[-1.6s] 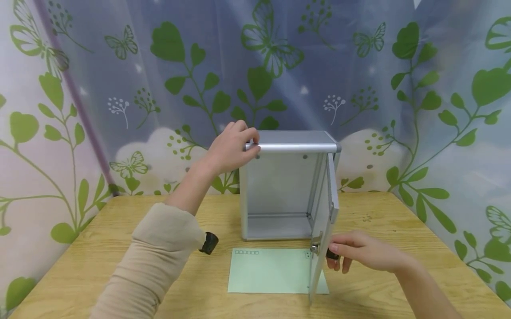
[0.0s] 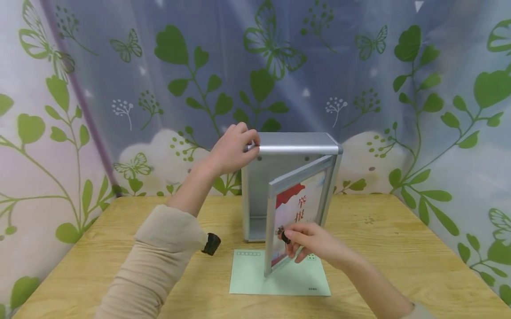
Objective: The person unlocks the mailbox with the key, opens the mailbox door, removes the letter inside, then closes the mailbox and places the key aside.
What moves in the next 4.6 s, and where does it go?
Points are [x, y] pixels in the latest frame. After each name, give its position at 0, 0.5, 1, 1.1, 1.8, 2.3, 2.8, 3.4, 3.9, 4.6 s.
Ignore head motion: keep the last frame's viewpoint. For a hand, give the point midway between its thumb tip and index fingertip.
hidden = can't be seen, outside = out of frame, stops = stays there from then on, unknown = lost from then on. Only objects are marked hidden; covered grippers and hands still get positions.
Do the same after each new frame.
mailbox door with red Chinese lettering: [298, 215] [295, 209] [292, 206] [291, 205] [289, 202] stops
small key with black head: [285, 237] [277, 231] [270, 222] [269, 221] [263, 209] [263, 208] stops
right hand: [283, 234] [276, 229] [268, 222] [267, 220] [260, 211] stops

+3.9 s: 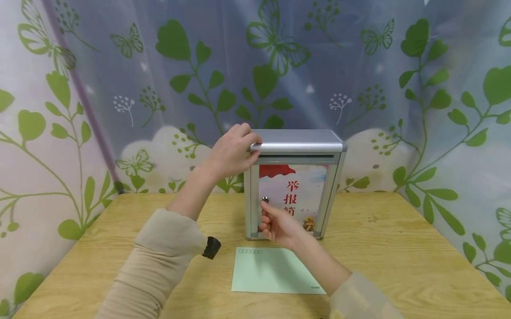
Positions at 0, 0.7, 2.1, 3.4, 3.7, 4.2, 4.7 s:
small key with black head: [265, 203] [265, 203] [263, 205] [264, 211] [272, 218] [291, 220] [325, 249]
right hand: [263, 205] [263, 206] [260, 201] [261, 207] [269, 215] [290, 222] [321, 242]

